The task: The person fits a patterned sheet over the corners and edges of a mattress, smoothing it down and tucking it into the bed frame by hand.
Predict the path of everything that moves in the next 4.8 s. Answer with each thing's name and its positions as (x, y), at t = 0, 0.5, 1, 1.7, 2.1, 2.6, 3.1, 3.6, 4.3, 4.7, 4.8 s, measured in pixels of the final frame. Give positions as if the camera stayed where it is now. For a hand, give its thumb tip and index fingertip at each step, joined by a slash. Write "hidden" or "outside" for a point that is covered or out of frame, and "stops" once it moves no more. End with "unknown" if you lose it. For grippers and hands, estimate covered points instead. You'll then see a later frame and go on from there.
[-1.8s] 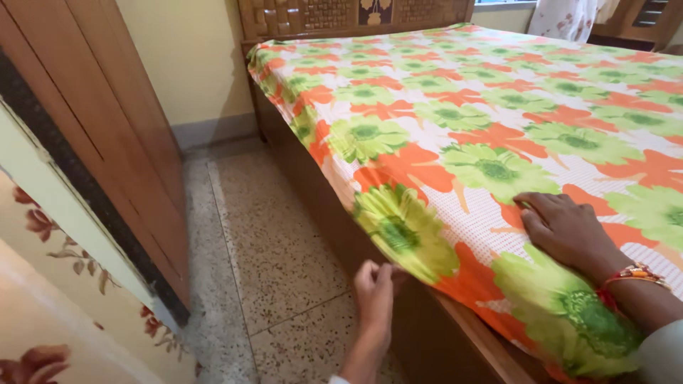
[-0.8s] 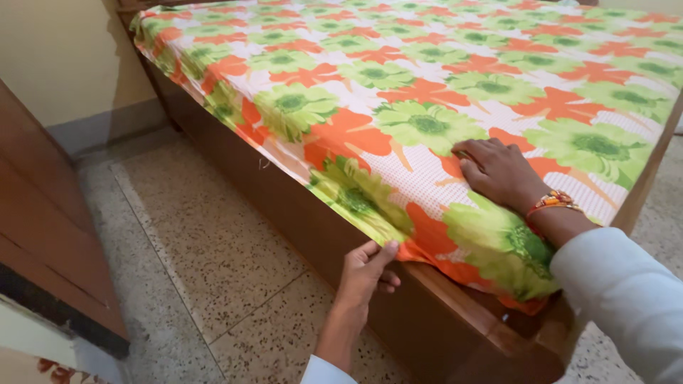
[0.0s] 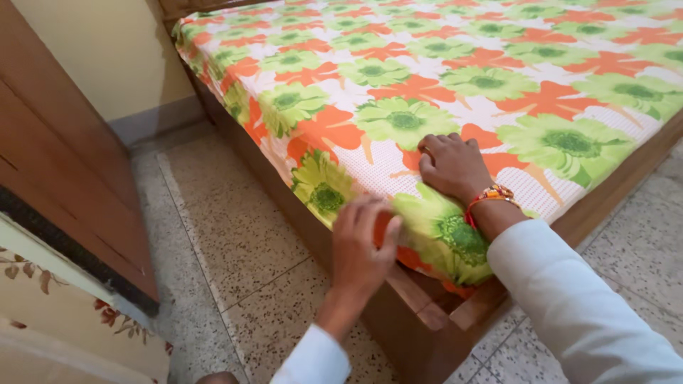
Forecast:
green and orange floral bedsheet: (422, 87) (422, 71) (398, 66) (403, 73) (390, 71) (395, 73) (389, 78) (388, 84) (386, 80) stops
left hand: (394, 219)/(385, 207) (407, 193)/(414, 179) (400, 198)/(404, 183) (378, 184)/(366, 166) (374, 182)/(362, 165) (356, 190)/(355, 191) (349, 193)/(353, 193) (360, 206)/(356, 204) (379, 209)/(382, 197) (377, 200)/(381, 198) (377, 200)/(381, 199)
right hand: (426, 158)/(424, 150) (418, 176)/(417, 152) (489, 150)/(502, 130) (482, 138)/(495, 116) (390, 146)/(387, 129) (471, 151)/(487, 129) (384, 139)/(384, 123) (360, 201)/(346, 177) (470, 169)/(482, 151) stops

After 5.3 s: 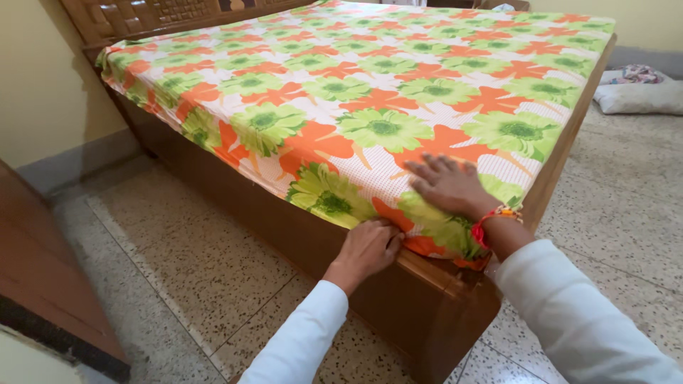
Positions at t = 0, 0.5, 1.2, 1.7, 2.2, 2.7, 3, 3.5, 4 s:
left hand: (399, 235)/(396, 236) (404, 249)/(394, 251) (405, 252)/(406, 242) (415, 258)/(414, 247) (420, 260)/(418, 247) (424, 254)/(416, 251) (420, 263)/(418, 257) (411, 243)/(401, 240) (401, 230)/(400, 224)
right hand: (414, 184)/(411, 161) (436, 245)/(423, 189) (449, 242)/(413, 207) (454, 242)/(433, 196) (430, 234)/(409, 203) (438, 243)/(427, 202) (436, 233)/(427, 199) (441, 239)/(427, 198) (444, 240)/(427, 199)

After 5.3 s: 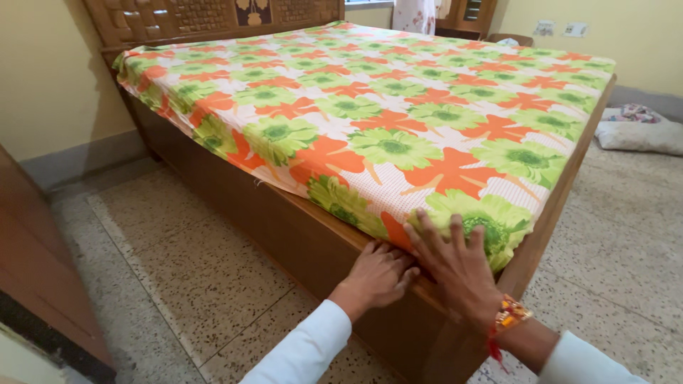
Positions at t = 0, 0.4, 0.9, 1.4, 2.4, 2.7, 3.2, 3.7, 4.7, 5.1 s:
green and orange floral bedsheet: (384, 115) (387, 123) (375, 111) (359, 108) (379, 108) (379, 107) (365, 104) (348, 107) (333, 109) (335, 108)
left hand: (416, 271)/(412, 261) (420, 268)/(409, 264) (419, 163)/(415, 156) (414, 174)/(411, 161) (409, 165)/(404, 160) (407, 164)/(400, 160) (398, 149)/(394, 143) (342, 155)/(346, 147) (331, 205)/(323, 158) (331, 211)/(328, 155)
right hand: (421, 271)/(409, 216) (424, 218)/(430, 210) (452, 193)/(443, 188) (454, 191)/(446, 186) (475, 165)/(477, 150) (445, 166)/(451, 151) (390, 182)/(391, 165) (421, 172)/(430, 161) (358, 222)/(357, 175) (381, 237)/(372, 189)

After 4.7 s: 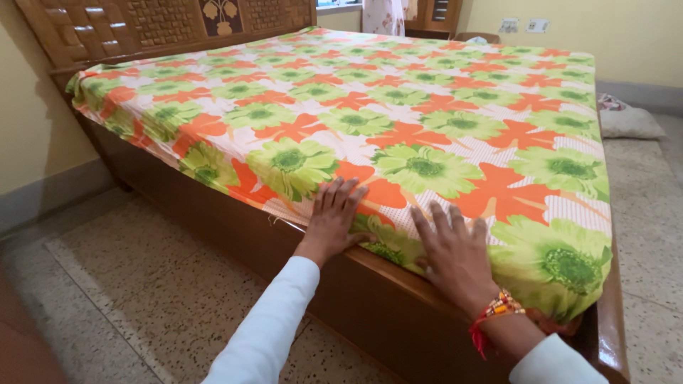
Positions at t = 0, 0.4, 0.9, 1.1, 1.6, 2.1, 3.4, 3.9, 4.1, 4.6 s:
left hand: (374, 239)/(363, 186) (373, 244)/(367, 182) (387, 231)/(425, 209) (378, 244)/(421, 210) (385, 237)/(404, 203) (397, 230)/(406, 199) (385, 221)/(411, 204) (415, 209)/(430, 186) (463, 194)/(465, 172) (370, 184)/(367, 166)
right hand: (417, 260)/(413, 205) (446, 275)/(434, 221) (457, 283)/(465, 229) (449, 281)/(457, 227) (407, 234)/(384, 199) (399, 253)/(383, 215) (424, 242)/(427, 225) (459, 215)/(454, 212) (474, 204)/(469, 199) (476, 212)/(473, 200)

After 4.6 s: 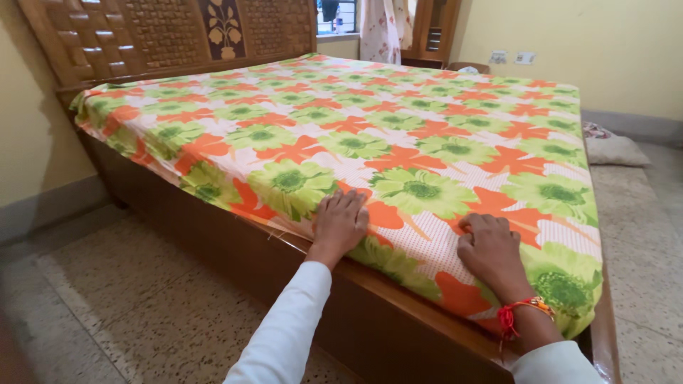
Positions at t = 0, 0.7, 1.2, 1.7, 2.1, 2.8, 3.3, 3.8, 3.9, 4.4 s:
green and orange floral bedsheet: (368, 149) (365, 146) (369, 143) (368, 142) (383, 150) (381, 146) (361, 144) (359, 146) stops
left hand: (364, 211)/(362, 193) (391, 176)/(386, 170) (414, 195)/(408, 189) (411, 193)/(405, 189) (399, 188)/(410, 179) (400, 191)/(407, 191) (404, 190)/(410, 192) stops
right hand: (467, 239)/(464, 227) (463, 239)/(456, 226) (464, 238)/(461, 229) (461, 235)/(459, 231) (446, 211)/(449, 210) (435, 204)/(430, 200) (433, 206)/(429, 202) (428, 209)/(432, 200) stops

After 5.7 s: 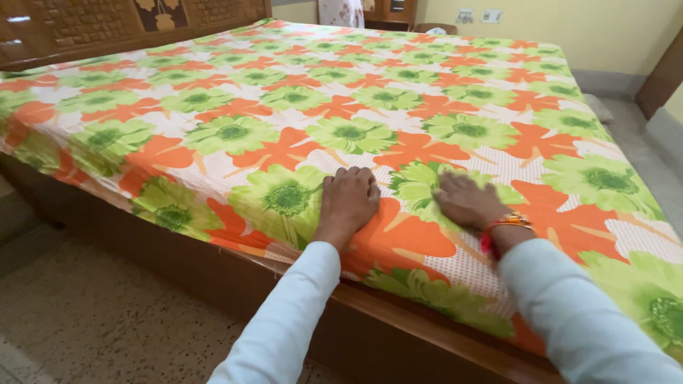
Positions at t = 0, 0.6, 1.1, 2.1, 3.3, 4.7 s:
green and orange floral bedsheet: (347, 137) (335, 127) (331, 129) (321, 131) (322, 134) (323, 139)
left hand: (374, 186)/(368, 185) (360, 164)/(358, 170) (340, 167)/(339, 168) (285, 178)/(287, 168) (311, 197)/(317, 184) (321, 268)/(352, 218)
right hand: (439, 194)/(443, 176) (429, 179)/(435, 164) (377, 189)/(375, 169) (370, 171)/(373, 156) (356, 198)/(356, 180) (374, 280)/(352, 227)

